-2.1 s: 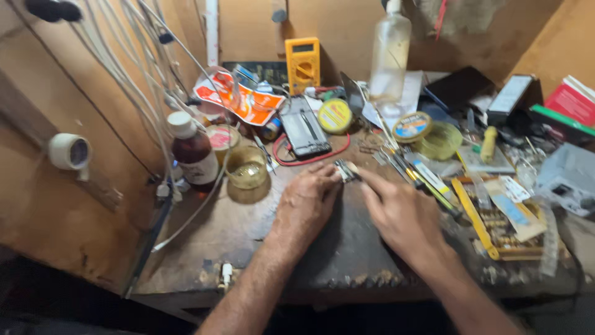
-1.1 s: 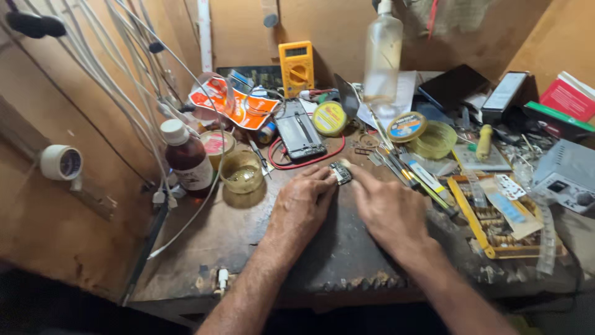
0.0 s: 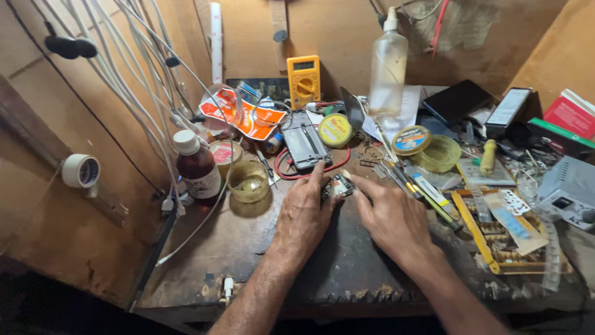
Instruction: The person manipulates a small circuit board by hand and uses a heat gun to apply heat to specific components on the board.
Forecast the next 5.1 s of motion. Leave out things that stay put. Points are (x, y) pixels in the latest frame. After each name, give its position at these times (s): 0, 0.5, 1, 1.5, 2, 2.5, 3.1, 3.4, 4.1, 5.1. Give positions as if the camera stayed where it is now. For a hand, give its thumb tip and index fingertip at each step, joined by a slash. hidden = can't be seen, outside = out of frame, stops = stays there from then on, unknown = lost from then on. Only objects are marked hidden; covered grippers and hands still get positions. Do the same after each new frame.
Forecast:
green and white toothbrush: (358, 188) (364, 208) (358, 190) (359, 195) (360, 198) (364, 210) (350, 196) (351, 195) (361, 195) (355, 197)
right hand: (356, 197)/(353, 179) (358, 203)/(352, 182) (357, 201)/(356, 181) (356, 199)/(353, 179) (358, 207)/(355, 186) (361, 212)/(355, 191) (353, 208)/(350, 190) (355, 211)/(351, 191) (361, 204)/(357, 183) (354, 205)/(349, 183)

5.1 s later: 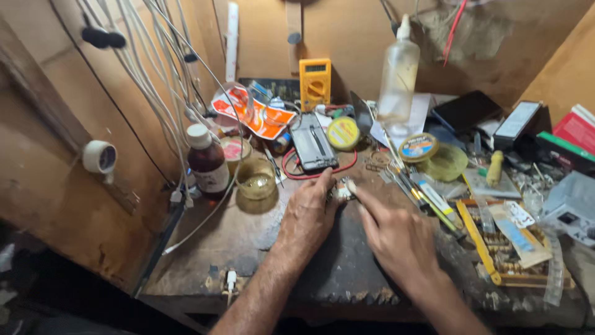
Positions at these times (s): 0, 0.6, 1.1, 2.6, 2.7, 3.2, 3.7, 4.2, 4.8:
green and white toothbrush: (363, 206) (379, 202) (365, 205) (367, 210) (371, 219) (365, 213) (361, 205) (356, 203) (358, 208)
right hand: (362, 213)/(358, 192) (380, 216)/(377, 195) (366, 215)/(362, 196) (365, 218)/(364, 200) (364, 219)/(362, 195) (363, 214)/(359, 192) (359, 212)/(358, 196) (358, 210)/(358, 193) (360, 215)/(358, 194)

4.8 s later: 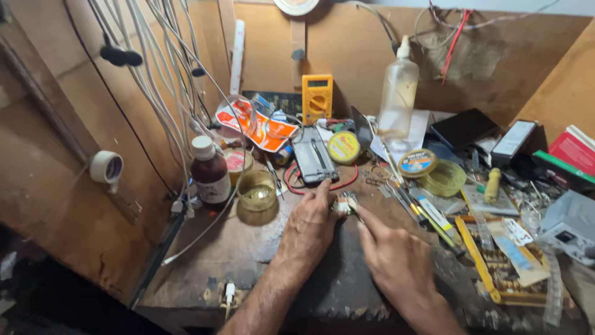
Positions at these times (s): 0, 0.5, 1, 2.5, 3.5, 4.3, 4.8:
green and white toothbrush: (359, 218) (360, 219) (354, 209) (368, 214) (363, 219) (366, 216) (395, 220)
right hand: (361, 225)/(359, 204) (358, 221)/(356, 201) (359, 221)/(357, 203) (362, 218)/(361, 201) (361, 225)/(360, 204) (366, 222)/(362, 202) (388, 226)/(395, 211)

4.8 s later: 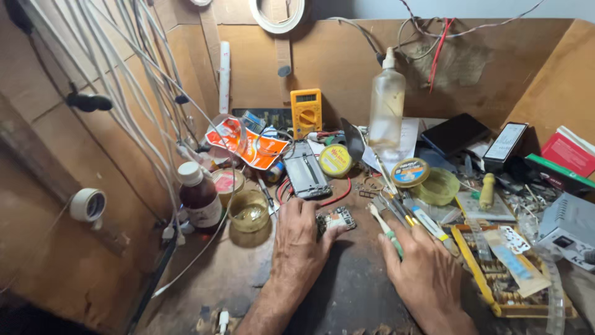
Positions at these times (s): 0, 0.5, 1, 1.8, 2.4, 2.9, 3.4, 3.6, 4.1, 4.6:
small circuit board: (337, 221) (341, 212) (334, 201) (335, 203) (334, 203) (334, 204) (333, 204) (331, 204) (326, 203) (330, 209)
green and white toothbrush: (390, 235) (407, 225) hidden hidden hidden (427, 238) hidden hidden hidden hidden
small grey metal shield cover: (378, 203) (378, 203) (378, 203) hidden hidden hidden (354, 195) (346, 194) (338, 197) (357, 189)
left hand: (340, 231)/(318, 205) (340, 219)/(322, 194) (333, 204)/(332, 195) (331, 200)/(333, 198) (330, 201)/(332, 197) (333, 200)/(333, 195) (328, 201)/(331, 192) (328, 201)/(329, 194) (325, 199)/(327, 194) (328, 206)/(328, 190)
right hand: (384, 241)/(391, 225) (395, 227)/(411, 206) (395, 202)/(400, 193) (376, 207)/(386, 197) (383, 206)/(389, 197) (372, 191)/(377, 183) (362, 190)/(362, 189) (354, 190)/(353, 189) (343, 194)/(345, 197) (357, 198)/(359, 187)

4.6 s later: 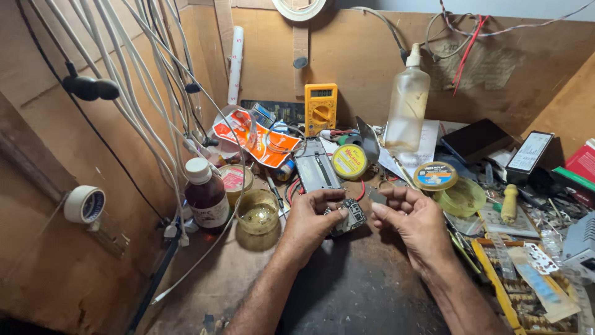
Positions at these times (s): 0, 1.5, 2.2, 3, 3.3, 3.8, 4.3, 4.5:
small grey metal shield cover: (377, 197) hidden (358, 211) (355, 214) stops
right hand: (377, 206)/(379, 195) (378, 206)/(375, 196) (364, 208)/(364, 205) (358, 206)/(359, 204) (359, 206)/(360, 205) (359, 207)/(359, 201) (367, 200)/(364, 199) (359, 212)/(358, 210)

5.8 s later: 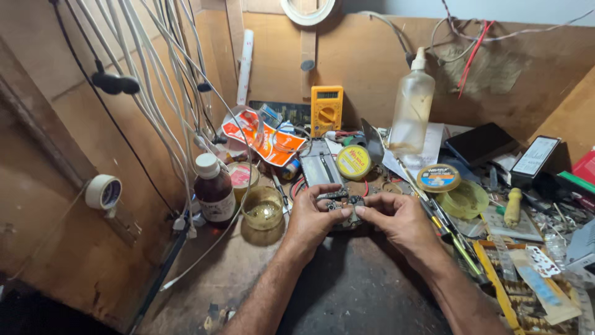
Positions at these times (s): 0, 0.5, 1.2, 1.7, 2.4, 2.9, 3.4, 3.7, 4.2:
small circuit board: (346, 211) (361, 194) (352, 210) (353, 209) (356, 209) (358, 208) (355, 212) (357, 218) (346, 204)
small grey metal shield cover: (356, 213) (362, 198) hidden hidden hidden hidden hidden hidden hidden
left hand: (350, 207)/(342, 184) (340, 196)/(344, 191) (336, 188)/(346, 192) (335, 200)/(339, 182) (333, 194)/(344, 189) (336, 191)/(347, 188) (335, 186)/(355, 193) (346, 193)/(366, 215) (336, 190)/(351, 180)
right hand: (361, 209)/(357, 205) (376, 203)/(374, 197) (372, 216)/(366, 202) (369, 211)/(366, 201) (377, 210)/(371, 202) (377, 209)/(370, 203) (373, 206)/(366, 198) (372, 208)/(362, 199) (429, 206)/(434, 203)

